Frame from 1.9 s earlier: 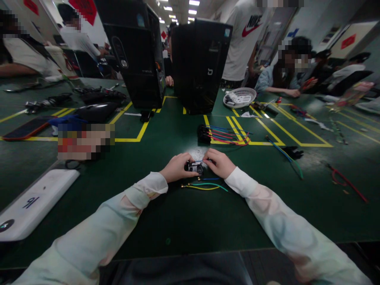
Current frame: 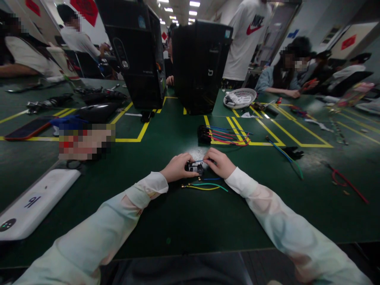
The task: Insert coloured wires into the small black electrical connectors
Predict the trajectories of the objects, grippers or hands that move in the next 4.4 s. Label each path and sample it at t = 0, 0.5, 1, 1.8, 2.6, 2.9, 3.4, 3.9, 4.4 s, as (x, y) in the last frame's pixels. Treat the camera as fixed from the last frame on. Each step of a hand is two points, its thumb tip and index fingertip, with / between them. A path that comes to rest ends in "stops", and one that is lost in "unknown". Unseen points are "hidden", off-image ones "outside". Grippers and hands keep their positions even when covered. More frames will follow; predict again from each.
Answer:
small black connector: (194, 167) (194, 167) (194, 167) (194, 168) (192, 162) (158, 139) (150, 136) stops
bunch of green, yellow and blue wires: (205, 185) (205, 185) (205, 185) (205, 185) (203, 182) (203, 178) (201, 174) (217, 161) (211, 177)
left hand: (198, 175)/(193, 165) (198, 175)/(193, 165) (198, 175)/(193, 165) (198, 175)/(193, 165) (196, 166)/(191, 159) (163, 142)/(156, 137) (155, 134)/(143, 135) (175, 138)/(169, 134) (207, 165)/(197, 155)
right hand: (205, 160)/(205, 163) (205, 161)/(205, 163) (205, 161)/(204, 163) (208, 164)/(207, 166) (207, 188)/(208, 179) (209, 182)/(210, 178) (207, 179)/(209, 175) (216, 166)/(219, 164) (215, 164)/(218, 166)

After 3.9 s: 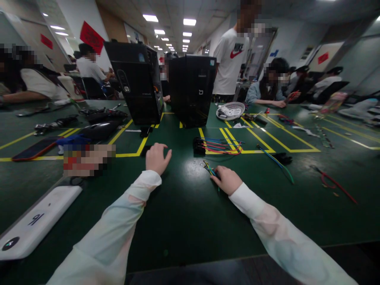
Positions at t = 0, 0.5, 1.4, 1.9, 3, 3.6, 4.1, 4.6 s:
bunch of green, yellow and blue wires: (211, 171) (207, 187) (185, 186) hidden (156, 154) stops
black connector with red and blue wires: (199, 150) (199, 150) (199, 150) (199, 150) (198, 151) (182, 182) stops
left hand: (171, 151)/(166, 148) (202, 175)/(192, 166) (182, 173)/(183, 169) (161, 146)/(162, 147) (201, 155)/(198, 146) (187, 186)/(182, 174) (182, 190)/(183, 178) (184, 189)/(183, 178)
right hand: (211, 176)/(214, 174) (210, 174)/(213, 176) (209, 172)/(212, 175) (208, 174)/(211, 177) (207, 175)/(209, 177) (203, 183)/(202, 179) (202, 186)/(202, 187) (202, 182)/(202, 184)

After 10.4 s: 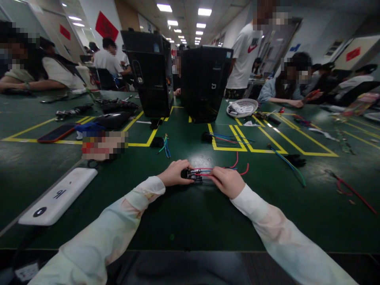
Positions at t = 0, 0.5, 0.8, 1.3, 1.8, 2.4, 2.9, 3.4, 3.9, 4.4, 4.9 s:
short red wire: (218, 177) (219, 178) (220, 179) (219, 178) (202, 195) stops

